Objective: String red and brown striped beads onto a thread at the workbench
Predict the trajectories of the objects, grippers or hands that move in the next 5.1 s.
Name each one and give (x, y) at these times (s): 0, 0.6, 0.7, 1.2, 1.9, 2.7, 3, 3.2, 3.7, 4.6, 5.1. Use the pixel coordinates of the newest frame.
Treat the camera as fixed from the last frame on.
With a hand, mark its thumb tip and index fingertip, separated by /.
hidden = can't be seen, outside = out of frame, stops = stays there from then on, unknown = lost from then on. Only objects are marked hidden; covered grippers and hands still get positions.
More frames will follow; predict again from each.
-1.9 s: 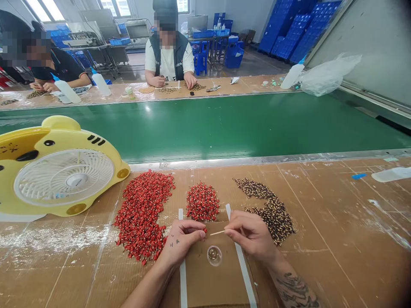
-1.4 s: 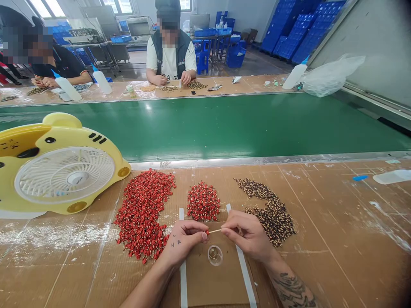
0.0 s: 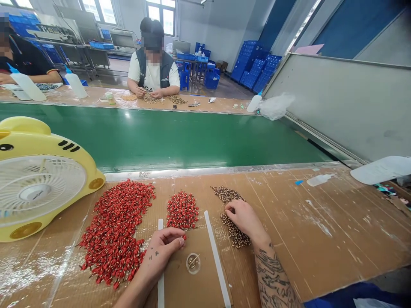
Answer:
red bead: (185, 238) (185, 236) (184, 236) (184, 237) (184, 236) (183, 232) (183, 233) (183, 233) (184, 234) (174, 220) hidden
brown striped bead: hidden hidden hidden (223, 204) (213, 211) (185, 232) (185, 233) (185, 232) (185, 234) hidden hidden
left hand: (184, 239)/(185, 236) (184, 239)/(185, 236) (184, 239)/(186, 236) (185, 239)/(185, 236) (185, 238)/(185, 235) (181, 234)/(186, 234) (181, 237)/(186, 235) (181, 238)/(187, 235) (180, 237)/(184, 235) (171, 223)/(177, 221) (143, 237)/(147, 241)
right hand: (230, 210)/(227, 215) (229, 202)/(225, 202) (228, 204)/(224, 203) (226, 205)/(221, 205) (215, 210)/(213, 215) (187, 232)/(185, 234) (187, 234)/(184, 236) (186, 235)/(184, 235) (185, 234)/(184, 238) (193, 226)/(190, 229) (196, 252)/(195, 254)

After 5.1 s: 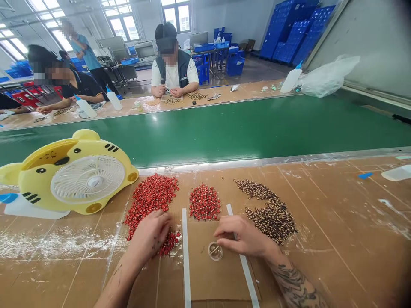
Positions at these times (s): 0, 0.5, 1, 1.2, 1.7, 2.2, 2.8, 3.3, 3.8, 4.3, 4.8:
thin wooden stick: (215, 249) (216, 249) (215, 248) (213, 250) (214, 249) (217, 230) (214, 230) (215, 249) stops
red bead: hidden hidden (187, 214) (196, 225) (205, 229) (208, 230) (207, 230) (206, 228) (207, 228) (203, 224) (205, 224)
brown striped bead: hidden hidden hidden hidden hidden hidden hidden hidden (248, 196) (216, 216) (207, 223)
left hand: (169, 222)/(173, 226) (176, 235)/(180, 238) (182, 228)/(189, 225) (195, 227)/(199, 227) (205, 230)/(204, 227) (209, 232)/(208, 229) (209, 231)/(208, 228) (207, 229)/(206, 226) (207, 229)/(207, 227) (203, 226)/(205, 225) (203, 228)/(207, 225)
right hand: (217, 240)/(217, 242) (218, 250)/(217, 248) (216, 245)/(218, 248) (214, 247)/(216, 252) (214, 246)/(220, 254) (223, 228)/(226, 234) (220, 224)/(230, 235) (227, 219)/(236, 226) (251, 198)/(247, 199) (217, 214)/(217, 214) (206, 223)/(206, 224)

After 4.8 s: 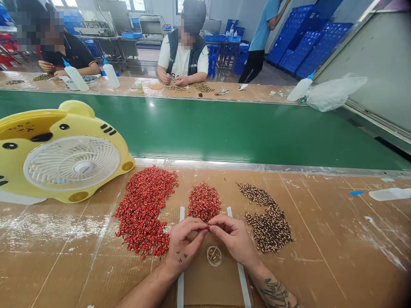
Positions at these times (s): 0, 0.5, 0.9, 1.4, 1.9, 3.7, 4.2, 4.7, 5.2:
red bead: (207, 227) (207, 226) (208, 226) (207, 228) (200, 209) hidden hidden hidden hidden
left hand: (205, 231)/(210, 228) (205, 229)/(210, 228) (205, 230)/(209, 229) (205, 231)/(208, 232) (197, 211)/(203, 210) (196, 233)/(198, 232) (199, 229)/(201, 225) (177, 219)/(187, 220) (205, 232)/(207, 229)
right hand: (210, 227)/(208, 227) (209, 227)/(206, 227) (210, 228)/(207, 229) (209, 230)/(209, 233) (219, 218)/(216, 219) (211, 255)/(212, 259) (211, 254)/(217, 258) (212, 251)/(217, 255) (216, 253)/(220, 259)

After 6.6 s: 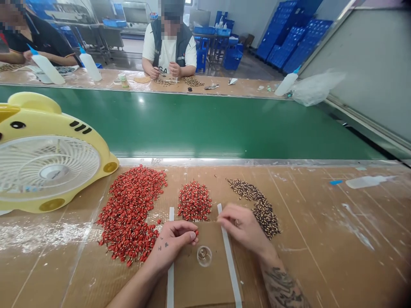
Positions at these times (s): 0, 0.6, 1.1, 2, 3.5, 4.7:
red bead: (196, 232) (196, 234) (195, 233) (191, 229) (195, 237) (176, 202)
brown striped bead: hidden (239, 197) (234, 195) (211, 212) (197, 238) hidden
left hand: (197, 233)/(198, 230) (197, 235)/(197, 232) (197, 233)/(196, 231) (191, 231)/(193, 229) (192, 238)/(195, 240) (171, 204)/(179, 201)
right hand: (219, 219)/(221, 226) (244, 199)/(240, 200) (238, 197)/(234, 197) (214, 213)/(212, 214) (196, 238)/(196, 241) (209, 218)/(204, 222)

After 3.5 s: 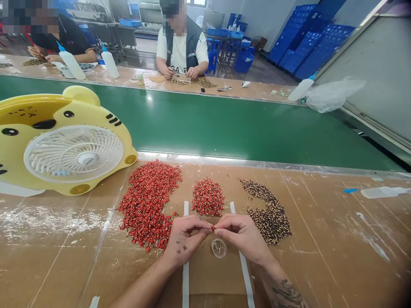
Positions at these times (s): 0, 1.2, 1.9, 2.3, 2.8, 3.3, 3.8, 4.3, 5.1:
thin wooden stick: (218, 247) (218, 247) (218, 247) (218, 247) (217, 247) (219, 244) (225, 232) (218, 226) (221, 245)
red bead: (213, 228) (192, 195) hidden hidden hidden hidden hidden hidden hidden
red bead: hidden hidden hidden hidden (205, 232) (210, 228) (208, 226) (209, 227) (207, 222)
left hand: (210, 229)/(213, 231) (188, 197)/(194, 195) (166, 249)/(169, 252) (166, 249)/(169, 255) (205, 234)/(205, 234) (210, 231)/(211, 229) (208, 229)/(210, 224) (210, 231)/(210, 229) (209, 228)/(208, 224)
right hand: (214, 230)/(213, 233) (226, 213)/(220, 216) (220, 224)/(217, 230) (218, 241)/(216, 241) (222, 243)/(223, 248) (224, 242)/(227, 249) (235, 229)/(236, 236) (228, 222)/(229, 229) (228, 241)/(232, 248)

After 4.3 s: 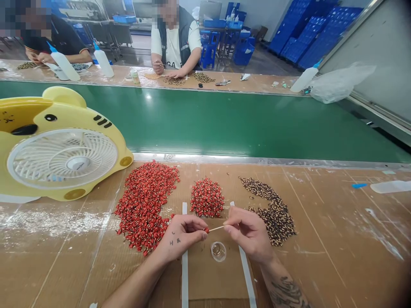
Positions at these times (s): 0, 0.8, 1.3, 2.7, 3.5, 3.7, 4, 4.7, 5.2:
thin wooden stick: (216, 228) (220, 248) stops
red bead: (207, 230) (205, 225) (202, 224) (202, 220) (203, 224) (203, 224) (199, 214) hidden hidden
brown striped bead: hidden hidden (228, 174) (204, 220) (205, 224) (205, 224) (201, 213) hidden hidden
left hand: (208, 235)/(208, 232) (207, 232)/(206, 227) (204, 228)/(204, 224) (200, 221)/(205, 222) (202, 226)/(202, 225) (202, 227)/(202, 225) (197, 215)/(200, 215) (178, 235)/(184, 235) (170, 268)/(179, 268)
right hand: (226, 225)/(228, 233) (227, 245)/(232, 252) (231, 176)/(228, 174) (208, 221)/(205, 225) (205, 224)/(204, 228) (205, 225)/(204, 229) (204, 215)/(201, 217) (206, 212)/(201, 194) (191, 219)/(188, 195)

